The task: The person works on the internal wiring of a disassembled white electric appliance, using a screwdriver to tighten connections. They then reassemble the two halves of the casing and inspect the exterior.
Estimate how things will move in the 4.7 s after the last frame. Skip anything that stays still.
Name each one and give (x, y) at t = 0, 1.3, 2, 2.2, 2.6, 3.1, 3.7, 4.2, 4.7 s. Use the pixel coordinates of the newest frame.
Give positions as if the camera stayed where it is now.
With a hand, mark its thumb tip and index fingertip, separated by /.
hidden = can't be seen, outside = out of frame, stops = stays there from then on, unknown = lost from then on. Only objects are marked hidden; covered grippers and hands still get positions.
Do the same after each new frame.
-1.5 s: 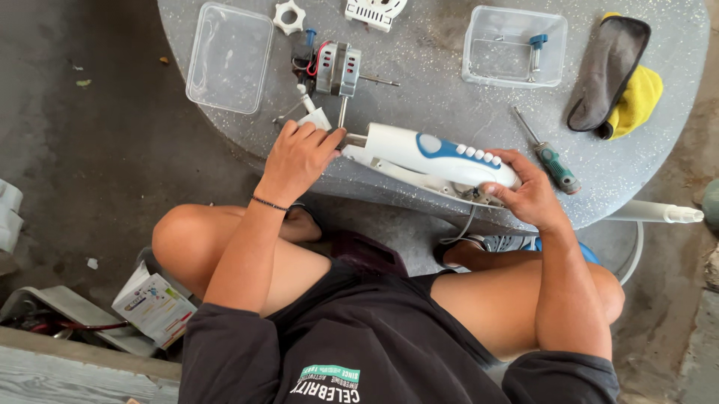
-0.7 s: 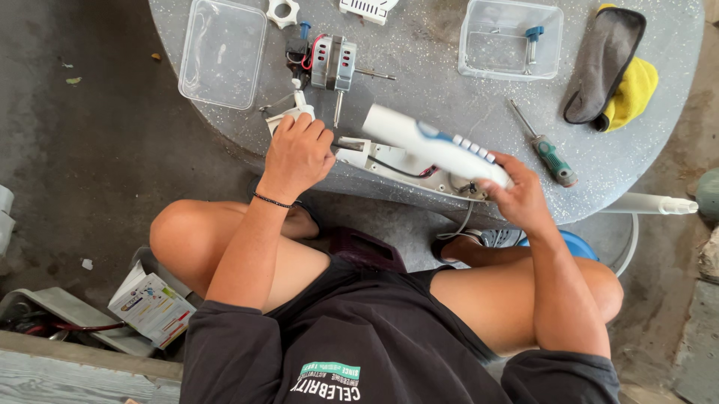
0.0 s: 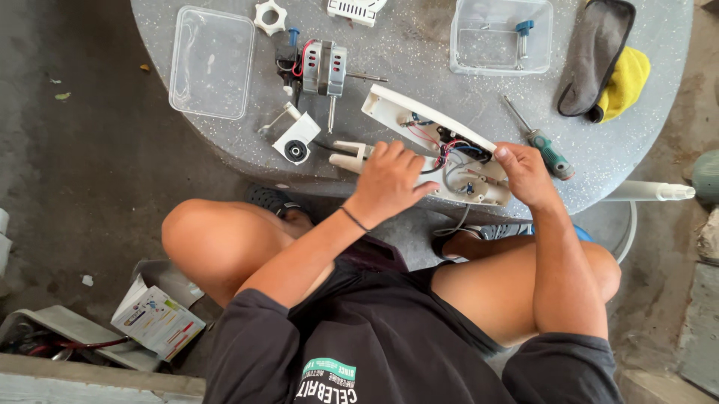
white fan casing front half with blue button panel: (433, 121) (431, 138) (440, 128) (437, 125) (437, 161) (443, 171) (439, 171) stops
white fan casing back half: (433, 180) (414, 191) (434, 165) (440, 170) (430, 190) (431, 191) hidden hidden (429, 191)
left hand: (439, 187)/(414, 169) (389, 216)/(386, 208) (428, 181)/(420, 177) (437, 191)/(444, 160) (393, 188)/(405, 120) (389, 176)/(394, 127) (388, 175)/(397, 135) (385, 187)/(403, 140) (378, 178)/(400, 131)
right hand: (498, 150)/(485, 155) (489, 167)/(480, 159) (498, 167)/(489, 160) (497, 162)/(487, 158) (475, 194)/(480, 164) (480, 212)/(492, 176) (475, 208)/(485, 171) (474, 208)/(484, 169) (472, 214)/(500, 163)

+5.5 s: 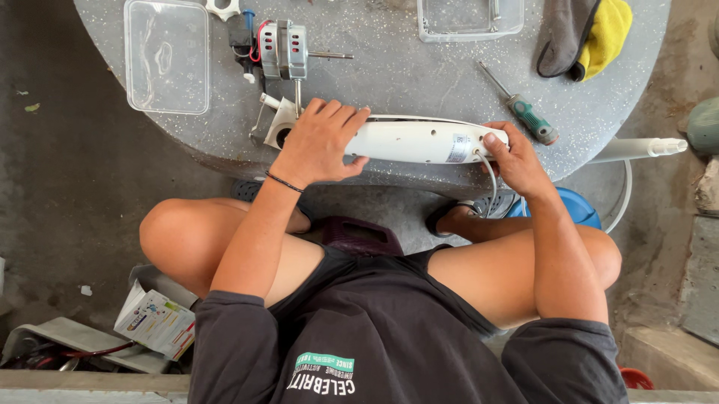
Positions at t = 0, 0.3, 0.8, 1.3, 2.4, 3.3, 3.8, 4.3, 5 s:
white fan casing front half with blue button panel: (421, 118) (424, 122) (431, 118) (428, 120) (408, 132) (405, 137) (404, 133) (407, 135) (416, 140)
white fan casing back half: (413, 143) (411, 145) (416, 142) (418, 143) (400, 156) (398, 158) (400, 155) hidden hidden
left hand: (363, 161)/(365, 111) (359, 159)/(367, 116) (368, 167)/(361, 113) (367, 161)/(363, 110) (336, 159)/(344, 103) (335, 149)/(342, 117) (346, 155)/(351, 110) (376, 162)/(386, 114) (380, 159)/(391, 115)
right hand: (487, 136)/(482, 132) (491, 136)/(483, 122) (481, 168)/(496, 116) (479, 165)/(491, 125) (464, 178)/(472, 134) (465, 161)/(469, 131) (446, 166)/(456, 129) (437, 166)/(442, 135) (466, 169)/(482, 132)

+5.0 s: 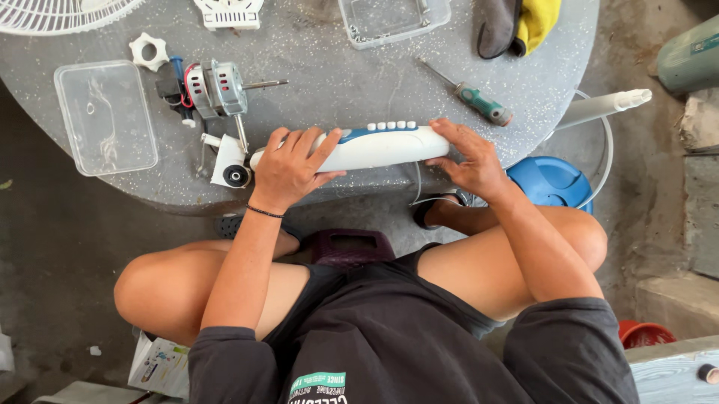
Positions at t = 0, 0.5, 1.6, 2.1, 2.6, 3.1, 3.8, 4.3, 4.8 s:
white fan casing front half with blue button panel: (371, 146) (378, 138) (362, 144) (371, 147) (355, 141) (382, 152) (389, 150) stops
white fan casing back half: hidden (374, 163) (359, 168) (383, 175) hidden hidden hidden hidden hidden
left hand: (341, 171)/(338, 128) (343, 171)/(322, 126) (316, 135)/(304, 116) (384, 179)/(374, 138) (417, 178)/(410, 135) (410, 197)/(411, 134) (403, 192)/(419, 138) (404, 193)/(411, 138) (400, 182)/(411, 132)
right hand: (429, 163)/(434, 125) (428, 166)/(450, 122) (433, 178)/(424, 133) (437, 177)/(422, 146) (456, 189)/(421, 133) (414, 192)/(419, 134) (421, 193)/(423, 128) (418, 184)/(421, 129) (409, 183)/(427, 121)

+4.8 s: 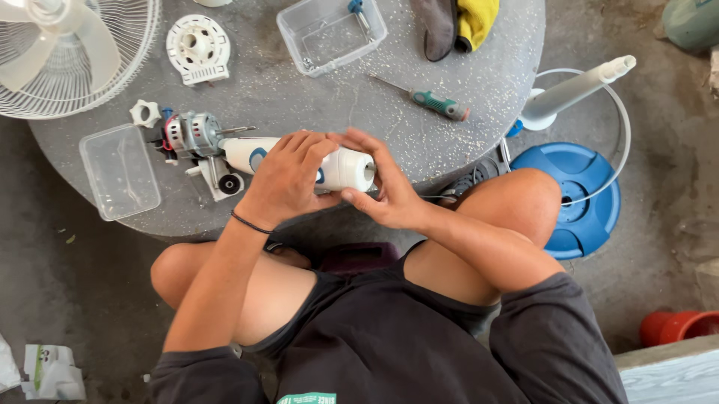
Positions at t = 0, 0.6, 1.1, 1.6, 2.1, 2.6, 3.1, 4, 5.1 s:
white fan casing front half with blue button panel: (320, 166) (303, 172) (306, 175) (316, 169) (335, 146) (334, 151) (342, 150) (341, 153) (359, 181)
white fan casing back half: hidden hidden hidden hidden hidden hidden hidden (325, 137) (344, 165)
left hand: (343, 193)/(333, 146) (353, 194)/(325, 148) (348, 188)/(322, 148) (341, 187)/(317, 135) (282, 176)/(271, 137) (292, 187)/(273, 149) (297, 192)/(269, 155) (296, 193)/(278, 156) (333, 200)/(310, 153)
right hand: (344, 193)/(349, 133) (335, 198)/(344, 151) (322, 200)/(345, 154) (355, 169)/(362, 147) (415, 116)/(403, 130) (412, 107)/(403, 125) (422, 106)/(414, 121) (409, 124)/(408, 97) (428, 119)/(421, 134)

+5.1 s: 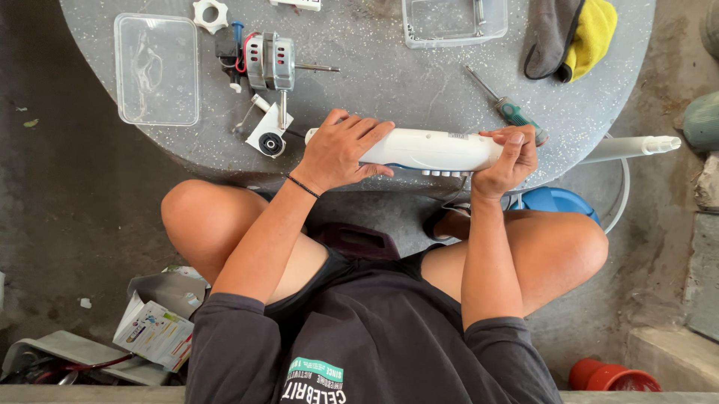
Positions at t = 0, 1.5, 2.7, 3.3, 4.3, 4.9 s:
white fan casing front half with blue button panel: (425, 167) (416, 163) (409, 156) (414, 153) (423, 149) (423, 141)
white fan casing back half: (416, 147) (410, 142) (404, 136) (409, 131) (418, 128) (423, 120)
left hand: (392, 177)/(389, 123) (392, 158)/(388, 116) (375, 166)/(384, 111) (375, 163)/(390, 114) (368, 165)/(368, 117) (370, 163)/(368, 118)
right hand: (520, 134)/(499, 144) (448, 170)/(483, 151) (453, 173)/(488, 163) (457, 172)/(479, 144) (481, 160)/(498, 135) (464, 151)/(497, 119)

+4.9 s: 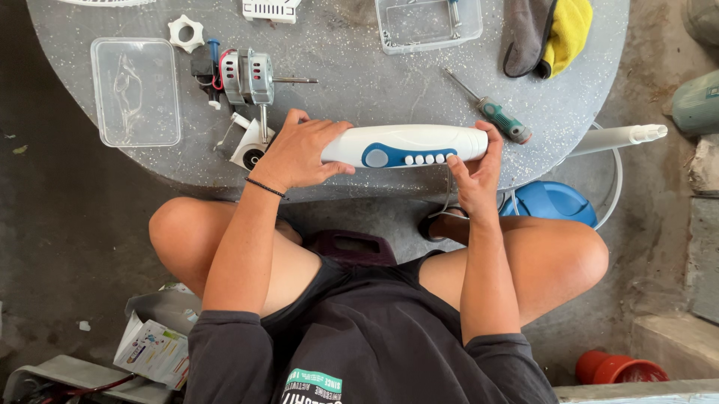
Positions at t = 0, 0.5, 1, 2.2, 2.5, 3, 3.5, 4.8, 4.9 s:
right hand: (448, 156)/(479, 123) (423, 172)/(491, 122) (425, 162)/(488, 126) (441, 162)/(487, 121) (439, 162)/(484, 128) (434, 164)/(484, 128) (446, 161)/(485, 129) (438, 163)/(481, 132) (438, 171)/(483, 130)

